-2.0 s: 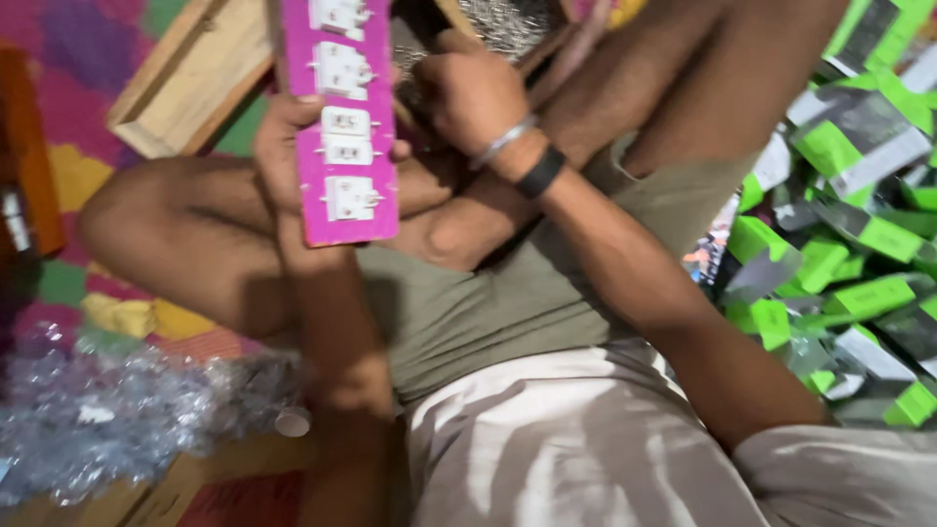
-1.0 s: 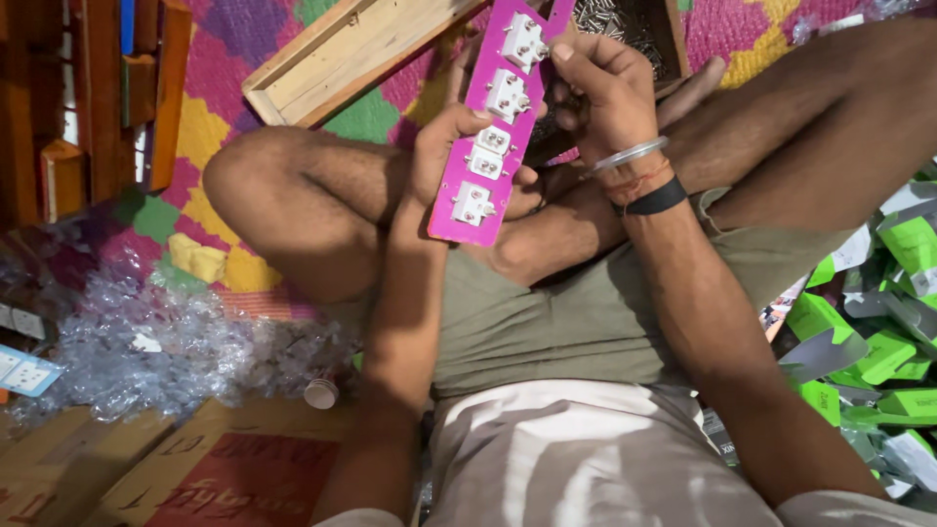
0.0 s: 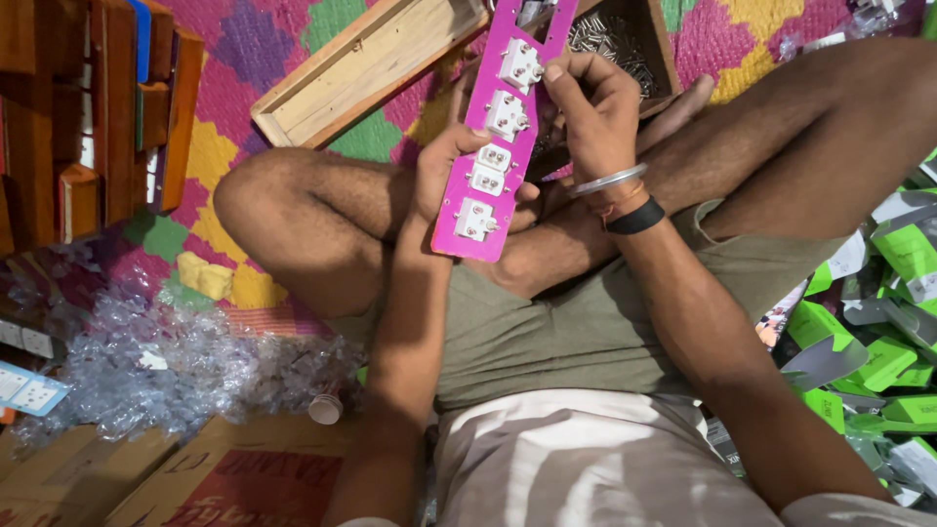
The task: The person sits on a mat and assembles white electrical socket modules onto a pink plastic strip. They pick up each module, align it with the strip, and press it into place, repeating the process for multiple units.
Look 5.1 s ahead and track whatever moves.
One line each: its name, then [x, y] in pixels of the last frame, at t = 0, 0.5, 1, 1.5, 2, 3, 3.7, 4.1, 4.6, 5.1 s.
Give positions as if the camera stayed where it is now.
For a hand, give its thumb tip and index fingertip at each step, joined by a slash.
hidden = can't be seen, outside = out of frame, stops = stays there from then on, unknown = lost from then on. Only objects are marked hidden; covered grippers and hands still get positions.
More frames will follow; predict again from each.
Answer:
pink plastic strip with sockets: [514, 88] [508, 88] [510, 90] [493, 77] [465, 61] [524, 120] [520, 120] [523, 112] [533, 106] [577, 77]
left hand: [476, 137]/[511, 113] [461, 132]/[527, 126] [458, 141]/[527, 126] [445, 123]/[496, 102] [438, 105]/[497, 85] [500, 166]/[510, 82] [498, 169]/[506, 87] [502, 170]/[511, 87] [509, 174]/[521, 87] [530, 180]/[565, 94]
right hand: [554, 67]/[548, 76] [541, 75]/[551, 78] [534, 89]/[559, 72] [522, 120]/[528, 54] [548, 104]/[553, 87] [553, 78]/[553, 72] [542, 84]/[552, 81] [536, 101]/[551, 94] [561, 77]/[585, 60] [670, 28]/[645, 37]

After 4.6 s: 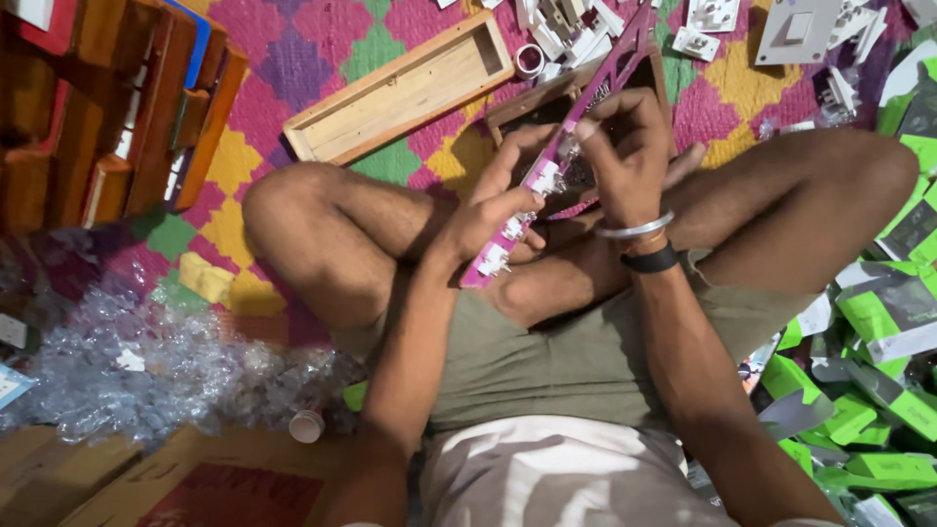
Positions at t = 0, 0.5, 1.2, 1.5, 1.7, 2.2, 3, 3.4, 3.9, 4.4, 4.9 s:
pink plastic strip with sockets: [558, 152] [600, 133] [487, 106] [485, 108] [486, 113] [484, 119] [503, 132] stops
white switch module: hidden hidden hidden hidden hidden outside [572, 112] [552, 116] stops
white switch module: hidden hidden hidden hidden hidden hidden hidden hidden hidden outside [607, 100]
left hand: [533, 207]/[550, 135] [548, 217]/[594, 145] [502, 129]/[462, 56] [499, 143]/[461, 59] [502, 142]/[462, 61] [502, 148]/[461, 69] [506, 168]/[488, 76] [511, 173]/[493, 79] [509, 175]/[495, 88] [511, 170]/[493, 82] [507, 174]/[489, 81]
right hand: [584, 132]/[605, 121] [681, 104]/[658, 108] outside outside outside outside [583, 118]/[568, 80] [609, 66]/[610, 58] outside outside [618, 105]/[612, 79]

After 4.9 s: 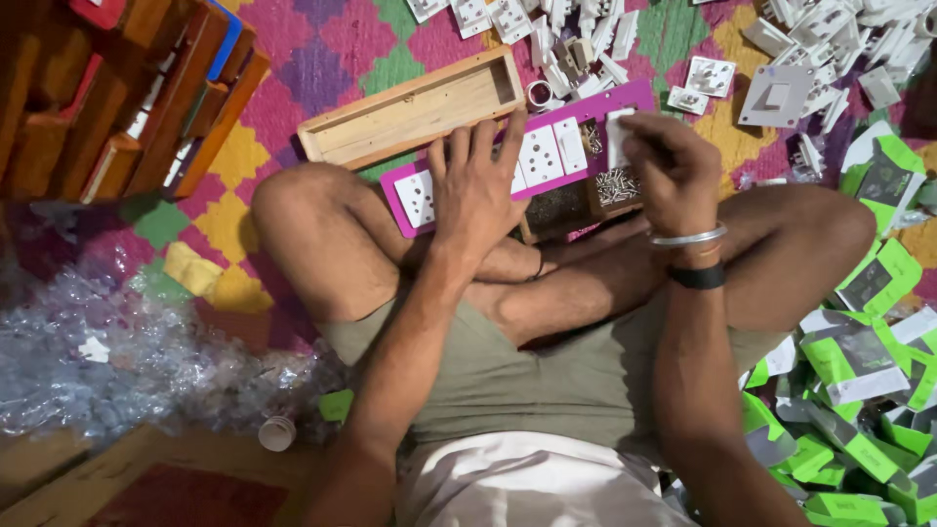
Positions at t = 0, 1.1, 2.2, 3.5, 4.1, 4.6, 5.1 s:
pink plastic strip with sockets: [524, 160] [514, 159] [526, 136] [530, 141] [533, 146] [529, 147] [525, 145]
white switch module: [570, 146] [563, 141] [553, 130] [564, 137] [564, 142] hidden hidden
white switch module: [619, 136] [584, 132] hidden hidden hidden hidden hidden
left hand: [520, 194]/[516, 107] [524, 191]/[510, 110] [518, 165]/[496, 105] [524, 170]/[501, 107] [528, 174]/[507, 112] stops
right hand: [629, 142]/[626, 118] [605, 132]/[612, 124] [613, 146]/[624, 149] [597, 138]/[596, 146] [589, 137]/[584, 141] [587, 140]/[576, 153] [598, 174]/[608, 170]

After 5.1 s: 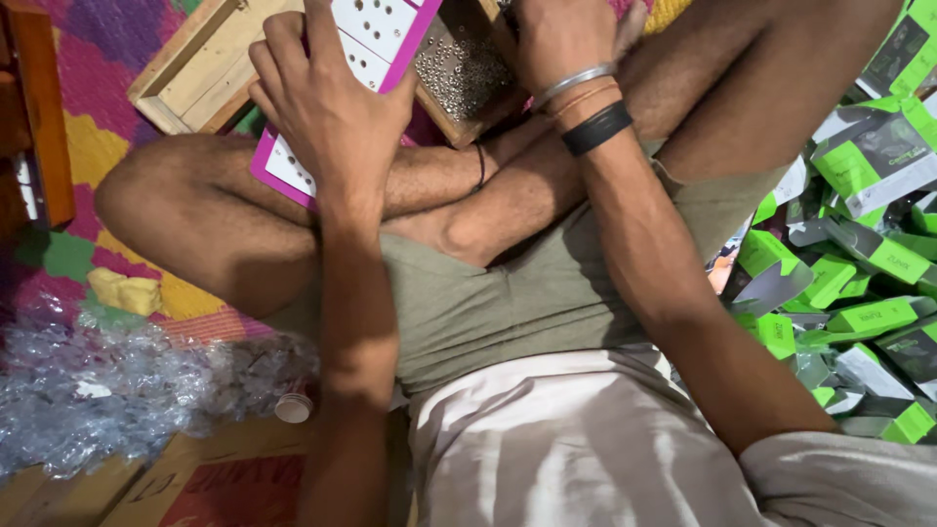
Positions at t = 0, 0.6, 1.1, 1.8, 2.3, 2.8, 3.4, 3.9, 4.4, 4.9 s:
pink plastic strip with sockets: [373, 18] [372, 34] [371, 33] [366, 27] [373, 55] [399, 55] [404, 57] [410, 58] [396, 78] [401, 77]
white switch module: hidden outside outside outside [408, 3] [447, 16] [453, 18] [462, 25] [443, 47] [447, 41]
white switch module: hidden outside outside outside outside outside [477, 1] [486, 11] [466, 31] [470, 27]
left hand: [404, 59]/outside [408, 80]/outside [400, 73]/outside [402, 63]/outside [410, 78]/outside [413, 98]/outside [424, 99]/outside stops
right hand: [512, 13]/[525, 2] outside outside [514, 20]/outside outside outside outside outside outside outside

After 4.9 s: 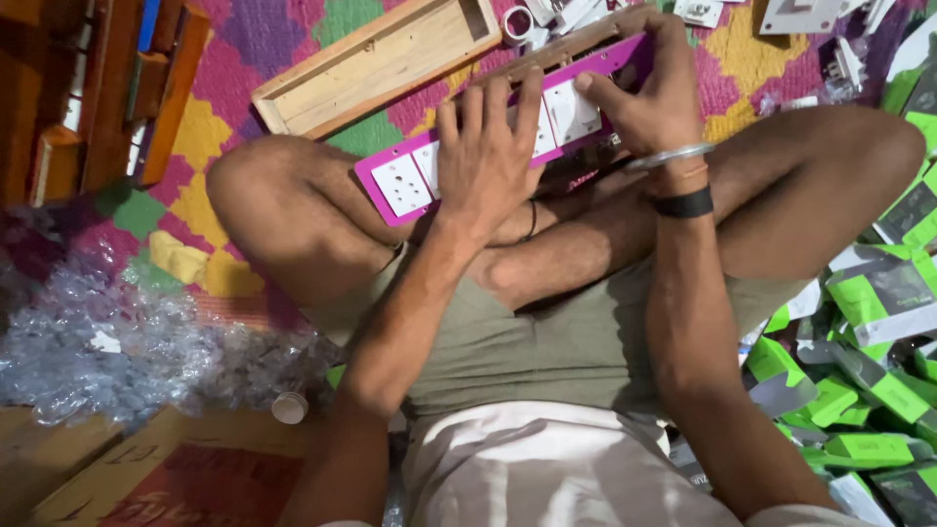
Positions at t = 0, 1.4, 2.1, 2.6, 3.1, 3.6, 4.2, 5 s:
pink plastic strip with sockets: [515, 132] [503, 115] [508, 122] [509, 116] [519, 111] [527, 115] [534, 114] [512, 151]
white switch module: [562, 113] [544, 90] [551, 107] [552, 95] [560, 81] [566, 87] [570, 85] [543, 92]
white switch module: [584, 107] [567, 79] [572, 82] [575, 85] [584, 67] [589, 70] [590, 66] [557, 73]
left hand: [531, 155]/[529, 68] [526, 144]/[505, 48] [516, 150]/[521, 60] [530, 142]/[517, 50] [547, 53]/[541, 48] [554, 70]/[540, 65] [549, 68]/[550, 55] [553, 187]/[592, 88]
right hand: [582, 76]/[626, 28] [604, 64]/[605, 66] [561, 79]/[573, 77] [583, 60]/[617, 54] [653, 34]/[635, 50] [653, 38]/[637, 25] [656, 27]/[642, 18] [622, 4]/[605, 1]

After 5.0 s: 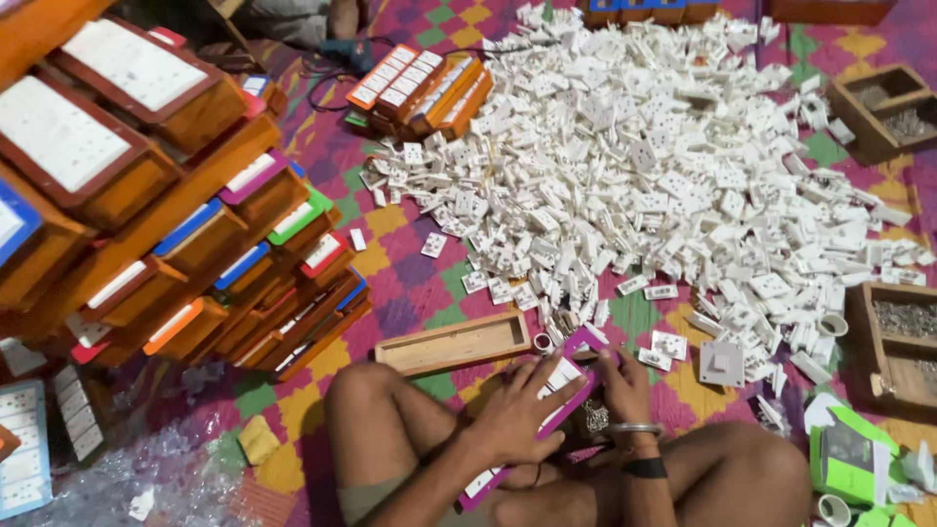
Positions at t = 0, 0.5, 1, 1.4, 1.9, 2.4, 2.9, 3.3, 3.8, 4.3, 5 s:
pink plastic strip with sockets: [536, 414] [533, 427] [511, 418] [508, 417] [499, 408] [506, 405] [508, 411] stops
white switch module: [559, 382] hidden hidden hidden [516, 368] [521, 368] [525, 373] [533, 383] stops
white switch module: [568, 373] hidden hidden hidden [521, 357] [526, 356] [530, 363] [539, 372] stops
left hand: [561, 439]/[587, 378] [556, 425]/[565, 365] [520, 406]/[543, 401] [515, 405]/[539, 397] [490, 395]/[526, 381] [497, 395]/[531, 377] [498, 400]/[530, 390] [509, 410]/[540, 398] [512, 412]/[544, 401] [508, 412]/[539, 404] [504, 409]/[536, 400]
right hand: [606, 350]/[597, 348] [631, 361]/[631, 357] outside outside [553, 427]/[558, 429] [550, 430]/[554, 423] [559, 391]/[556, 386] [559, 386]/[558, 380] [561, 384]/[556, 382] [557, 383]/[553, 381] [548, 384]/[550, 379]

